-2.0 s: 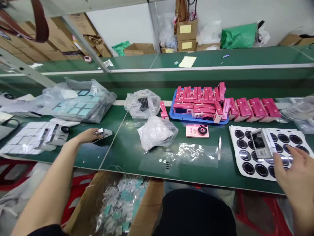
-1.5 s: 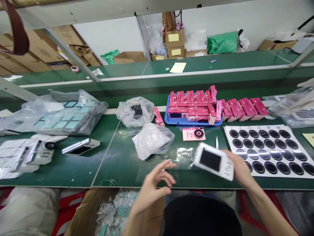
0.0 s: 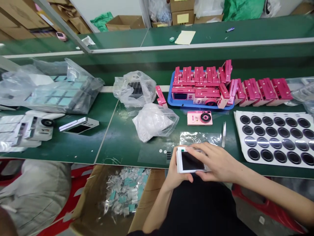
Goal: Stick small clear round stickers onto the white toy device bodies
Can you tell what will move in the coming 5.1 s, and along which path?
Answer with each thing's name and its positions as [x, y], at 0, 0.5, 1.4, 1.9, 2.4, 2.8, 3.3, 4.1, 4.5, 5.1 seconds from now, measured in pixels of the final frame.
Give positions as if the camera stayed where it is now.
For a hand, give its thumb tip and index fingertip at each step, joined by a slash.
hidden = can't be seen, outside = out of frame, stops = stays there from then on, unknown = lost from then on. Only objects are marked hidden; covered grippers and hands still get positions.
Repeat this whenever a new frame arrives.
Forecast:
white toy camera: [192, 161] [195, 161] [195, 162] [190, 160] [191, 161] [196, 167] [185, 193] [170, 180] [171, 171] [170, 172]
left hand: [192, 184]/[186, 148] [187, 189]/[186, 150] [191, 185]/[185, 149] [189, 181]/[185, 148] [188, 182]/[185, 149] [192, 190]/[187, 153] [178, 191]/[194, 181] [170, 185]/[166, 158] [164, 170]/[174, 151] [162, 168]/[174, 152]
right hand: [196, 172]/[185, 150] [201, 145]/[191, 130] [198, 149]/[187, 135] [193, 170]/[181, 149] [194, 173]/[181, 150] [200, 142]/[187, 135] [173, 162]/[174, 164] [168, 155]/[170, 156] [174, 148]/[175, 150] [180, 144]/[180, 146]

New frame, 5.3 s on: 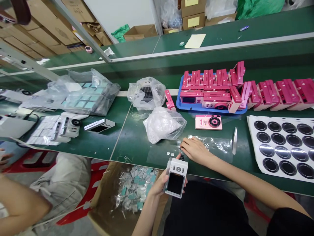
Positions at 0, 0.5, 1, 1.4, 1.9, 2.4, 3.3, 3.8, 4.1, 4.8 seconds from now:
white toy camera: [176, 178] [173, 176] [177, 180] [184, 180] hidden hidden [187, 182] [182, 191] [184, 189] [191, 180]
left hand: [168, 176]/[180, 157] [165, 175]/[179, 157] [163, 184]/[189, 163] [176, 168]/[194, 170] unknown
right hand: [181, 147]/[182, 148] [182, 148]/[178, 147] [184, 155]/[182, 156] [192, 154]/[189, 155] [198, 169]/[194, 169] [198, 172]/[192, 161] [186, 141]/[181, 143] [151, 119]/[154, 123] [166, 127]/[168, 129] [197, 166]/[198, 168]

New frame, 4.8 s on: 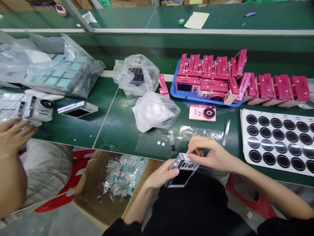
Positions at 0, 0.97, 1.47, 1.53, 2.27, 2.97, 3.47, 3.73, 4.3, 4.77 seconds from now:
white toy camera: [182, 170] [187, 166] [191, 171] [191, 174] [187, 186] [130, 141] [88, 113] [86, 116] stops
metal tweezers: [226, 132] [226, 132] [226, 132] [226, 132] [226, 132] [226, 132] [226, 132] [226, 132] [229, 134] [232, 140]
left hand: [180, 168]/[190, 166] [195, 172]/[189, 172] [196, 177]/[195, 177] [196, 180]/[197, 178] [184, 170]/[191, 174] [131, 148]/[131, 142] [89, 112]/[79, 113] [132, 137]/[132, 136] [187, 141]/[190, 133] [190, 142]/[188, 134]
right hand: [189, 156]/[189, 159] [201, 161]/[205, 167] [204, 167]/[208, 173] [204, 169]/[207, 172] [197, 171]/[188, 166] [205, 176]/[198, 174] [206, 169]/[200, 170] [208, 165]/[200, 166] [227, 132]/[225, 128] [234, 144]/[231, 140]

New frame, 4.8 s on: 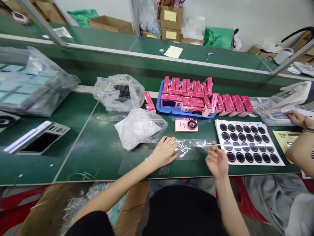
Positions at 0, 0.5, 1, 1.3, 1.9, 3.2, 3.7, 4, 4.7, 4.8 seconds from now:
metal tweezers: [212, 145] [200, 156] [198, 159] [198, 158] [198, 160] stops
left hand: [178, 153]/[176, 145] [179, 151]/[179, 143] [178, 139]/[178, 141] [178, 143]/[179, 142] [178, 147]/[180, 142] stops
right hand: [214, 148]/[211, 146] [196, 148]/[196, 152] [190, 149]/[185, 153] [193, 149]/[190, 154] [188, 150]/[192, 160] stops

